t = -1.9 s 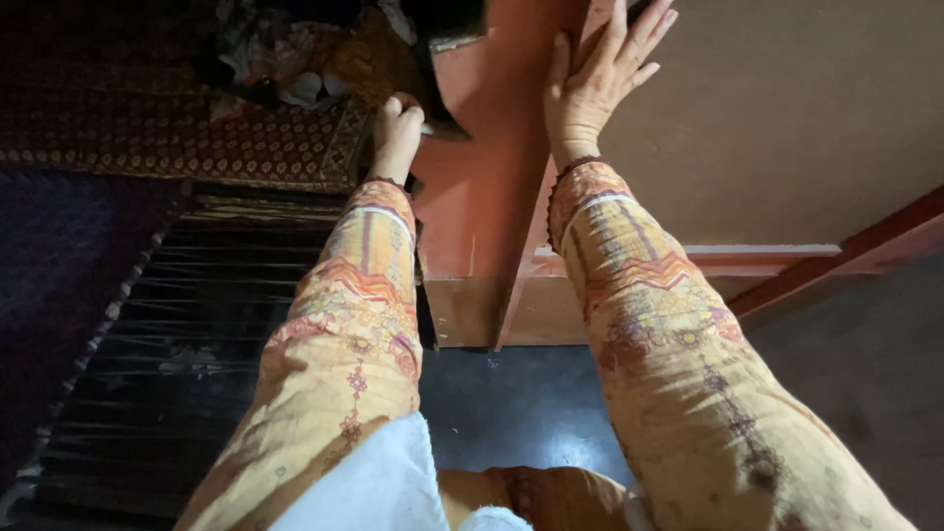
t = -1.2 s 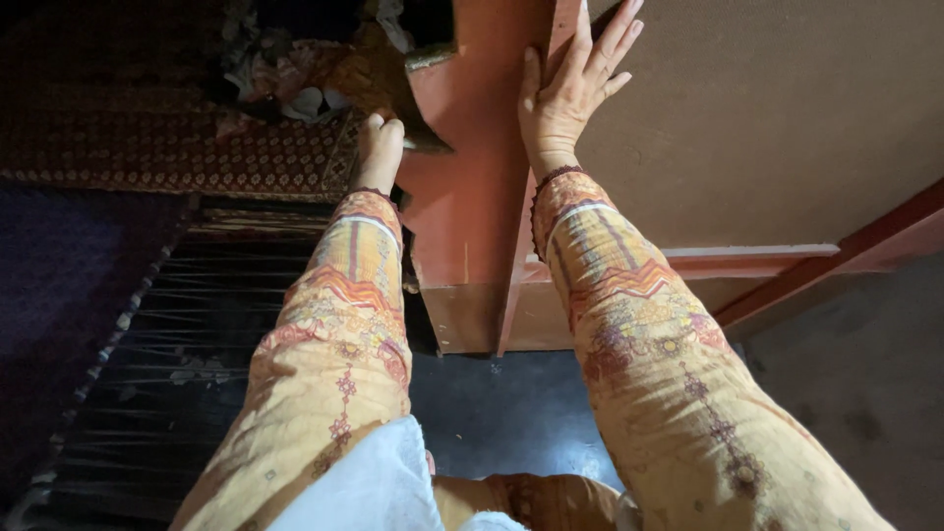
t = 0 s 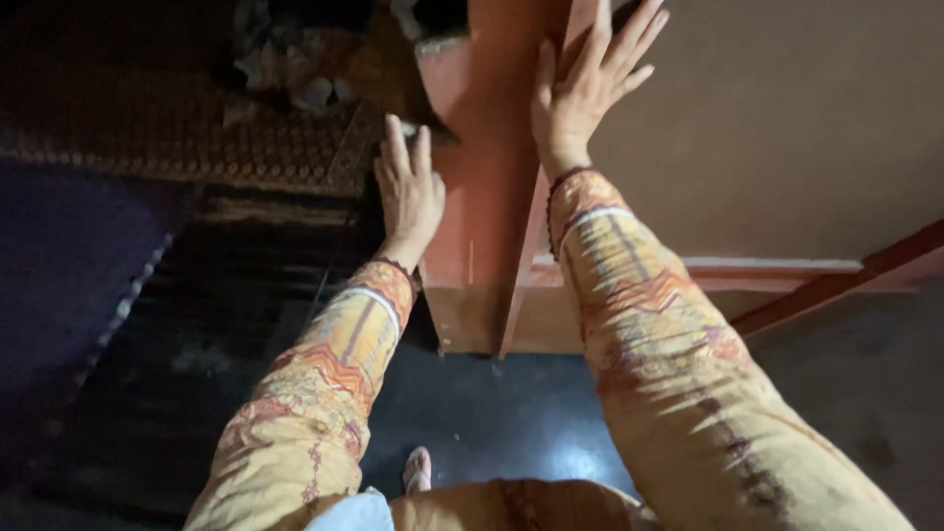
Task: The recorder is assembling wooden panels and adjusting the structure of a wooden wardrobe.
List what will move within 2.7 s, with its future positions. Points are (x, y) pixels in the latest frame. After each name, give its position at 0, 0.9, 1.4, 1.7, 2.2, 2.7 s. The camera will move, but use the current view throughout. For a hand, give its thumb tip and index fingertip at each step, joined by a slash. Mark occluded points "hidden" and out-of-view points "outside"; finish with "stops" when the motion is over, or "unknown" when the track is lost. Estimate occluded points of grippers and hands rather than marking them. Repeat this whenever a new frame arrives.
large orange and brown wooden panel: (656, 170) (638, 190) (611, 244) (580, 241) (591, 246) (583, 251)
left hand: (427, 169)/(420, 130) (475, 187)/(508, 164) (472, 194)/(500, 175) (458, 200)/(484, 183) (457, 203)/(475, 187) (451, 194)/(477, 178)
right hand: (545, 41)/outside (567, 84)/(616, 57) unknown

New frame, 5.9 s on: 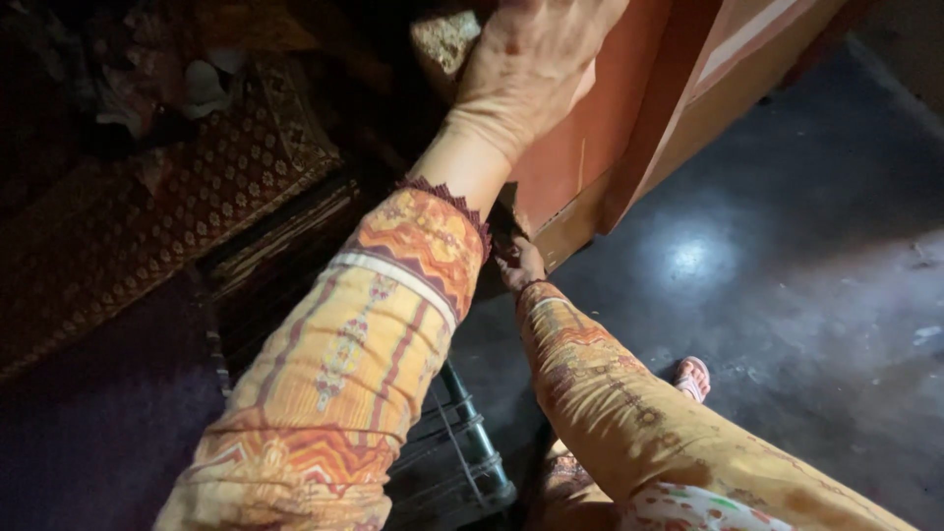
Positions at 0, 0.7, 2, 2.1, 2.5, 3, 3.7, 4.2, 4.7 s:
large orange and brown wooden panel: (671, 89) (676, 74) (692, 133) (712, 132) (728, 130) (751, 93) outside outside outside
left hand: (569, 30)/outside (554, 76)/(605, 5) (652, 143)/(688, 74) (678, 150)/(728, 69) (755, 135)/(810, 72) (798, 164)/(831, 77) (875, 185)/(894, 106) outside outside
right hand: (514, 233)/(510, 231) (515, 259)/(515, 257) (567, 313)/(563, 306) (580, 319)/(575, 310) (609, 324)/(598, 321) (638, 326)/(629, 328) (936, 197)/(914, 150) outside outside

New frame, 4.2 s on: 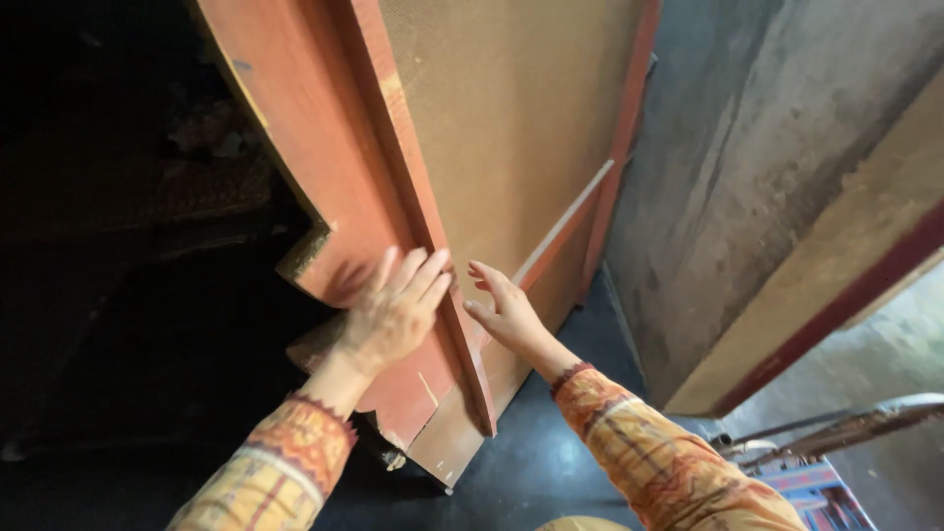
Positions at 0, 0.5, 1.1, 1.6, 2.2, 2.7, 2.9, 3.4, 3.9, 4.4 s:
large orange and brown wooden panel: (450, 207) (468, 141) (475, 92) (468, 78) (462, 76) (474, 78) (474, 85) (495, 99) stops
left hand: (434, 300)/(444, 271) (471, 233)/(480, 194) (500, 181)/(500, 159) (496, 197)/(496, 168) (496, 190)/(496, 163) (500, 198)/(501, 172) (504, 197)/(504, 174) (511, 202)/(518, 173) stops
right hand: (466, 304)/(473, 262) (476, 245)/(481, 233) (482, 200)/(487, 182) (468, 219)/(478, 200) (468, 214)/(480, 200) (476, 218)/(483, 215) (477, 218)/(485, 213) (487, 219)/(496, 213) stops

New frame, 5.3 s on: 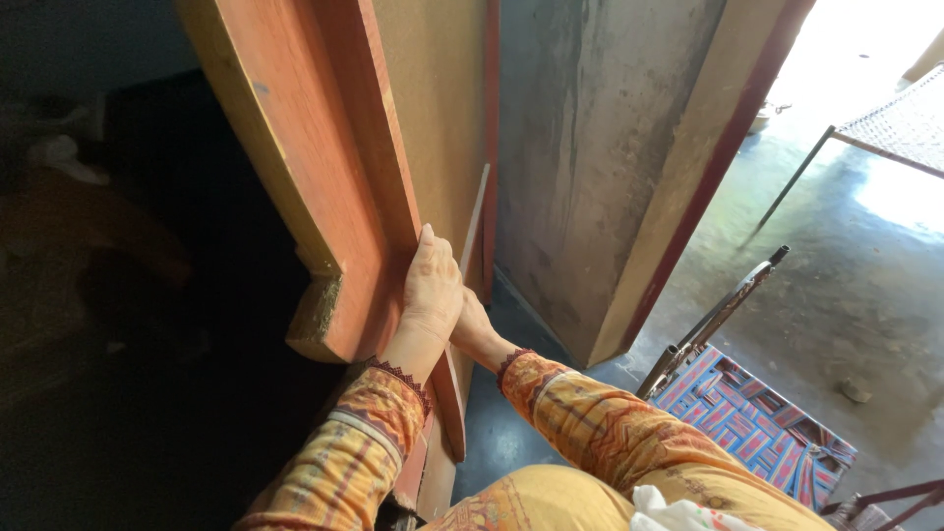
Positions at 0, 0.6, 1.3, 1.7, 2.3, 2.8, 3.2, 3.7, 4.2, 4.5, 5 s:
right hand: (426, 305)/(431, 296) (430, 304)/(433, 293) (427, 305)/(431, 294) (428, 302)/(432, 290) (432, 303)/(435, 290) (428, 304)/(434, 294) (433, 304)/(435, 294) (430, 297)/(432, 291) (426, 303)/(434, 291) (420, 302)/(428, 279) (421, 300)/(427, 273)

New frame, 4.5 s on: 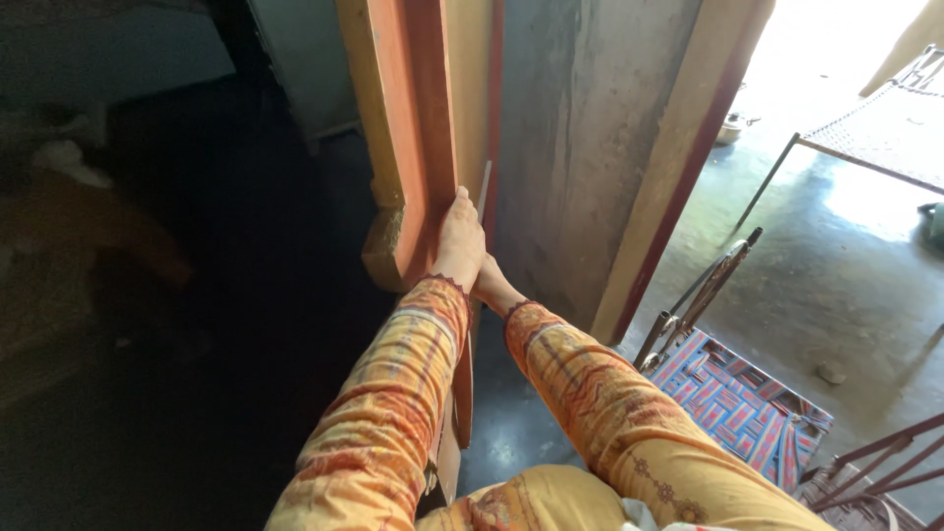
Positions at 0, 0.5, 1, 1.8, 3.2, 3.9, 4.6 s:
left hand: (476, 239)/(470, 216) (478, 240)/(471, 220) (476, 239)/(469, 217) (495, 240)/(491, 210) (478, 256)/(481, 225) stops
right hand: (446, 274)/(452, 255) (447, 271)/(452, 248) (444, 273)/(451, 251) (480, 255)/(474, 249) (463, 267)/(469, 255) stops

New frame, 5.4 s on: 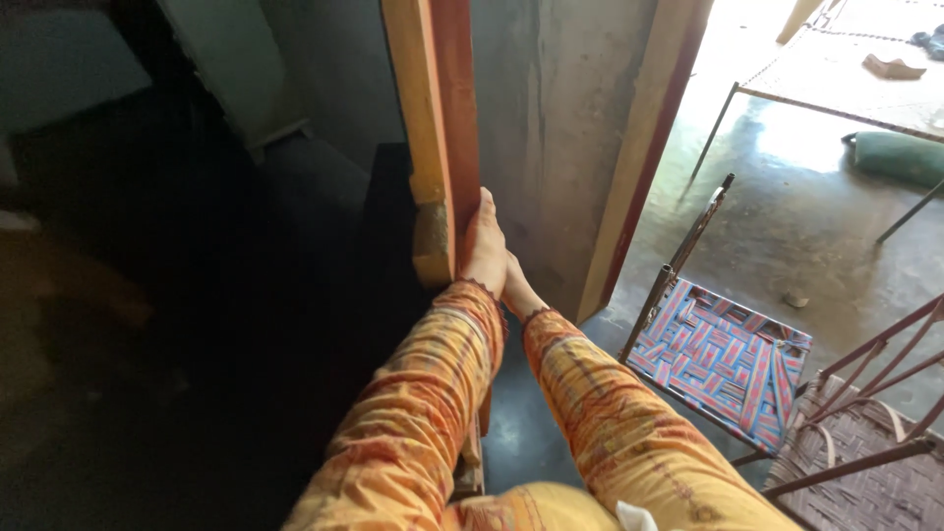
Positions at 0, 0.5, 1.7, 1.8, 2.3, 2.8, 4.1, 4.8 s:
large orange and brown wooden panel: (454, 177) (460, 182) (442, 164) (440, 166) (437, 170) (441, 169) (446, 179) (428, 183)
left hand: (453, 226)/(477, 196) (491, 261)/(485, 232) (477, 250)/(477, 222) (476, 250)/(476, 222) (478, 241)/(473, 214) (478, 240)/(475, 212) (471, 252)/(471, 226) (464, 258)/(459, 234)
right hand: (492, 247)/(480, 246) (505, 245)/(488, 245) (479, 236)/(464, 238) (477, 239)/(463, 241) (465, 242)/(455, 243) (472, 237)/(459, 239) (476, 244)/(462, 245) (448, 265)/(449, 255)

